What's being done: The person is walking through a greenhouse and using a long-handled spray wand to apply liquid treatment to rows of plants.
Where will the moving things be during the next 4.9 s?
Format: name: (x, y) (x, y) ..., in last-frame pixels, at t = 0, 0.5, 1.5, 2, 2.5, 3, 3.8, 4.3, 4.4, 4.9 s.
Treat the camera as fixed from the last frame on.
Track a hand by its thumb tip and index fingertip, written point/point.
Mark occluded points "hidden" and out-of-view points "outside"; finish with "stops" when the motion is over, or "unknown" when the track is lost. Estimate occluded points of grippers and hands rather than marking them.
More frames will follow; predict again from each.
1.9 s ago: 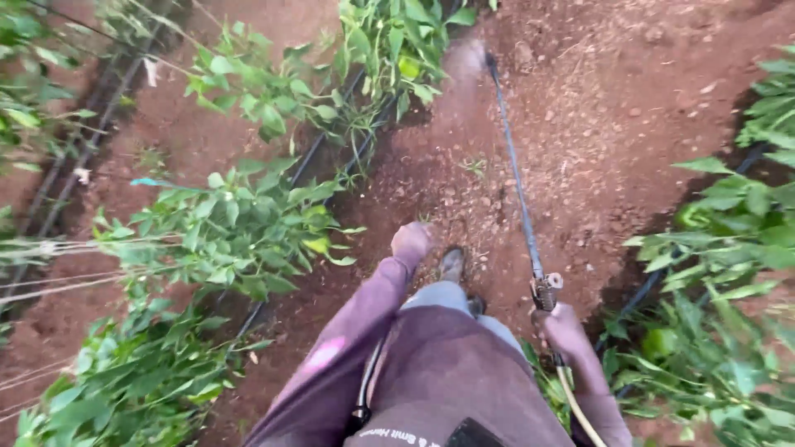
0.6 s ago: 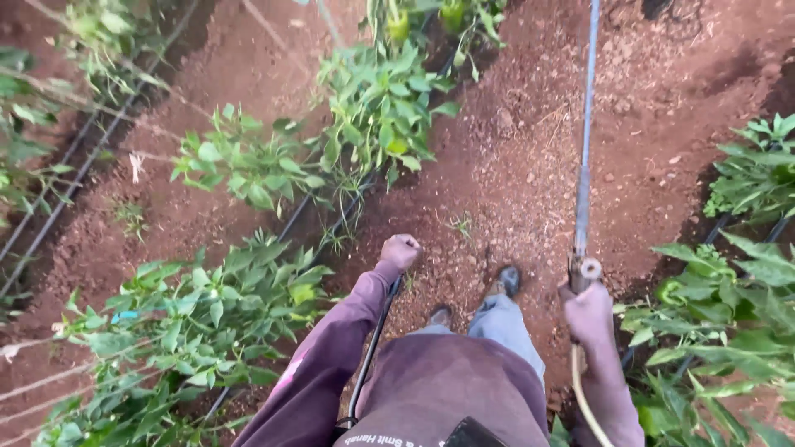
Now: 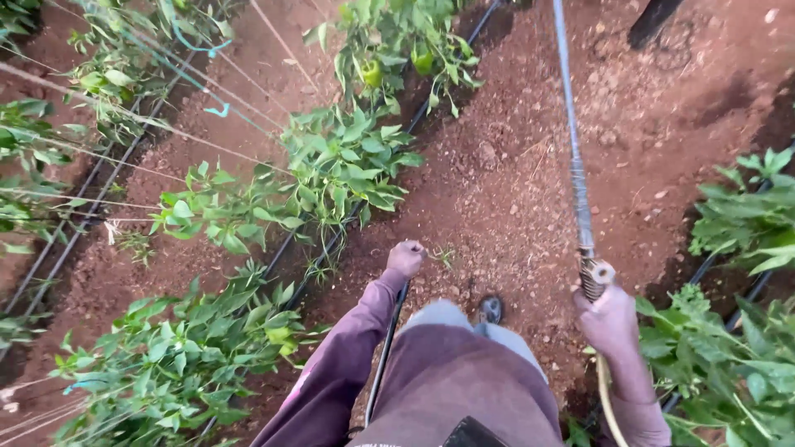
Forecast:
long metal spray wand with hose: (579, 180) (530, 199) (568, 8) outside (579, 33) outside (656, 11) (767, 14) outside outside
black sprayer pump lever: (385, 351) (394, 314) (411, 228) (523, 98) (486, 184) (471, 163) (474, 140) (595, 28) outside (669, 37)
left hand: (427, 253)/(429, 255) (452, 255)/(450, 255) (440, 136)/(441, 141) (548, 33)/(546, 83) (515, 76)/(514, 83) (499, 68)/(502, 70) (511, 65)/(508, 71) outside outside outside
right hand: (574, 298)/(580, 301) (542, 290)/(548, 296) (584, 115)/(593, 128) (638, 24)/(639, 34) (617, 114)/(617, 125) (656, 32)/(655, 47) (665, 96)/(670, 99) (748, 81)/(744, 88) outside/(793, 26) outside

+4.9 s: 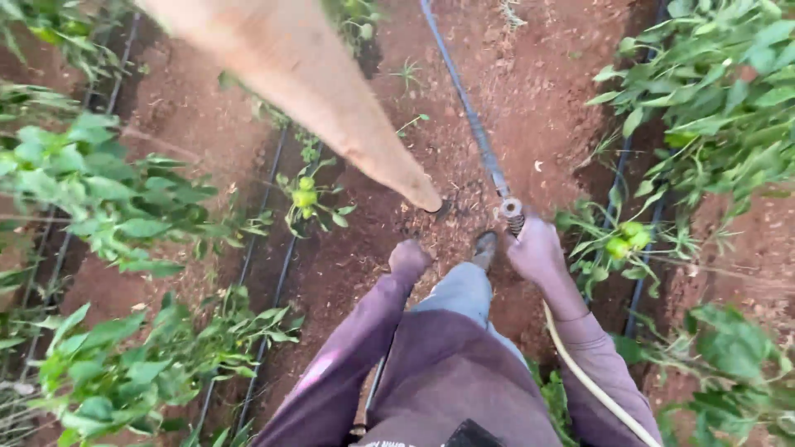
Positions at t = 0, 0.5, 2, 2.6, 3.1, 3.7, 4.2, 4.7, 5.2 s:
long metal spray wand with hose: (478, 134) (476, 54) outside (495, 1) outside outside outside outside outside
black sprayer pump lever: (376, 379) hidden hidden (441, 153) (430, 106) outside outside outside outside
left hand: (427, 248)/(425, 254) (470, 156)/(468, 161) (460, 44)/(459, 56) (427, 60)/(427, 60) (416, 27)/(414, 30) outside outside outside outside
right hand: (506, 233)/(511, 229) (537, 152)/(543, 157) outside (566, 38)/(573, 38) outside outside outside outside outside

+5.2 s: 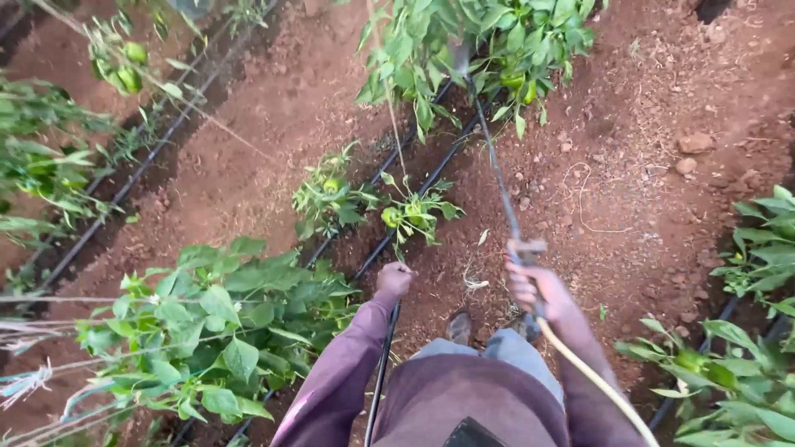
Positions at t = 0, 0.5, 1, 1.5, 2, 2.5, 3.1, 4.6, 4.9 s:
long metal spray wand with hose: (503, 192) (590, 235) (668, 219) (665, 128) (667, 67) (693, 44) outside outside outside
black sprayer pump lever: (383, 363) (405, 348) (538, 315) (491, 341) (527, 233) (566, 180) outside (647, 10) outside
left hand: (408, 270)/(414, 271) (445, 254)/(445, 257) (577, 233)/(580, 255) (542, 212)/(541, 218) (554, 144)/(561, 145) (584, 92)/(584, 95) outside outside outside
right hand: (513, 269)/(509, 267) (589, 346)/(597, 352) (667, 322)/(674, 330) (662, 221)/(661, 226) (720, 162)/(719, 167) (708, 94)/(717, 98) outside outside outside

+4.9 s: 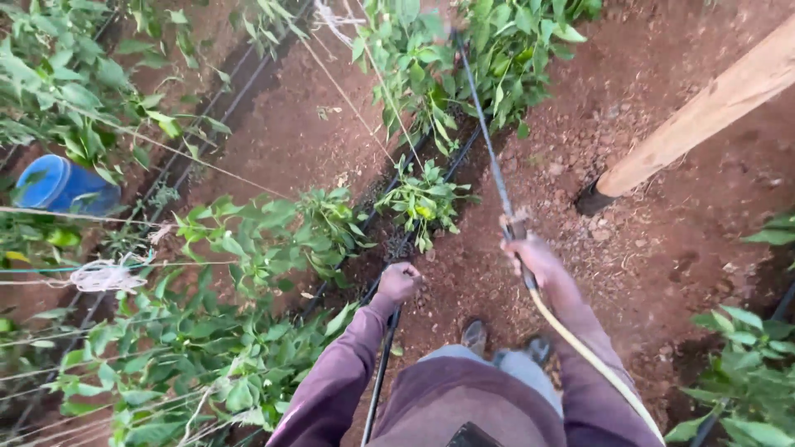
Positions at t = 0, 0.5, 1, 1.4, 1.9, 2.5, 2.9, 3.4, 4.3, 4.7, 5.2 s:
long metal spray wand with hose: (496, 168) (525, 259) (652, 209) (633, 229) (613, 240) (684, 316) (737, 168) outside outside outside outside
black sprayer pump lever: (381, 370) (465, 381) (488, 368) (495, 363) (502, 332) (503, 268) (610, 213) (592, 259) hidden hidden outside
left hand: (422, 277)/(421, 278) (512, 323)/(499, 340) (542, 262)/(545, 260) (555, 257)/(556, 257) (568, 241)/(566, 238) (563, 200)/(559, 201) (632, 167)/(597, 194) (620, 182)/(615, 189) (753, 102)/(733, 115) (721, 36)/(725, 41) outside
right hand: (503, 246)/(509, 249) (549, 347)/(557, 360) (658, 329)/(658, 338) (621, 291)/(633, 296) (619, 312)/(618, 324) (707, 382)/(694, 335) (723, 224)/(723, 236) outside outside outside outside

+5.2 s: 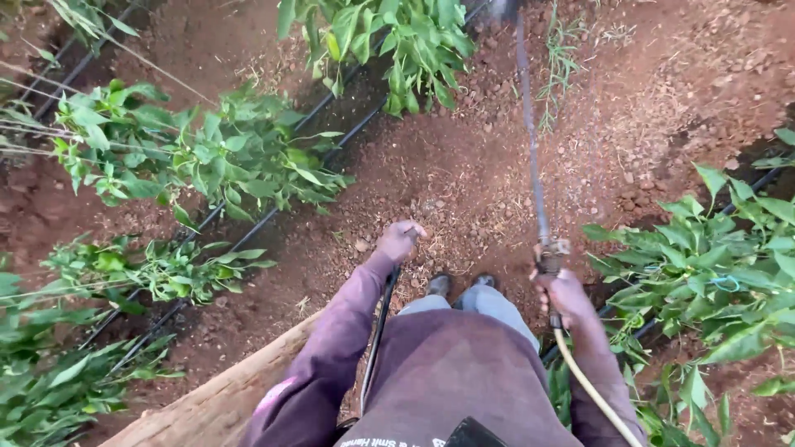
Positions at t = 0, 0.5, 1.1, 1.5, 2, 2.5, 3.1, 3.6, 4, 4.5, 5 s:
long metal spray wand with hose: (537, 186) (526, 195) (492, 219) (507, 225) (643, 80) outside outside outside outside (642, 55) (629, 70)
black sprayer pump lever: (376, 335) (396, 357) (385, 383) (390, 320) (389, 174) (389, 219) (410, 178) (420, 168) (396, 174) (436, 168) outside
left hand: (416, 225)/(422, 229) (441, 241)/(442, 256) (444, 223)/(443, 226) (437, 207)/(439, 209) (431, 101)/(426, 141) (424, 107)/(423, 110) (429, 87)/(430, 90) (445, 75)/(445, 80) (419, 86)/(418, 90) (480, 76)/(487, 78) outside
right hand: (533, 278)/(535, 278) (527, 256)/(528, 259) (509, 277)/(508, 278) (529, 296)/(535, 299) (654, 208)/(653, 225) (537, 93)/(540, 102) (539, 33)/(545, 32) outside (519, 13)/(518, 15) (606, 145)/(608, 154) (625, 134)/(632, 136)

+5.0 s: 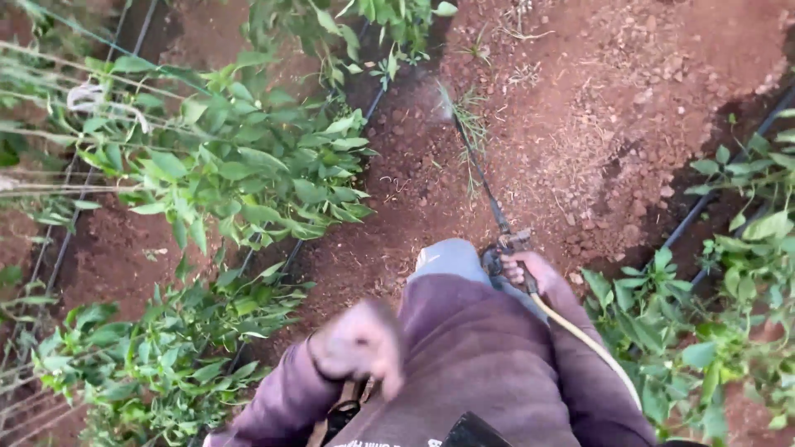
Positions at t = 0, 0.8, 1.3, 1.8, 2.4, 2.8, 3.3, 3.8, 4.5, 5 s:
long metal spray wand with hose: (491, 199) outside outside (520, 55) outside outside outside outside outside outside
black sprayer pump lever: (360, 395) (406, 226) (403, 176) (343, 55) (445, 149) (481, 122) outside (498, 46) outside outside
left hand: (391, 347)/(400, 375) (436, 116)/(441, 115) (444, 59)/(445, 58) outside/(379, 43) (496, 36)/(500, 42) outside outside outside outside outside
right hand: (501, 263)/(508, 264) (544, 87)/(558, 87) (554, 20)/(565, 26) (538, 118)/(546, 114) (673, 55)/(673, 65) (615, 47)/(618, 48) outside outside outside outside

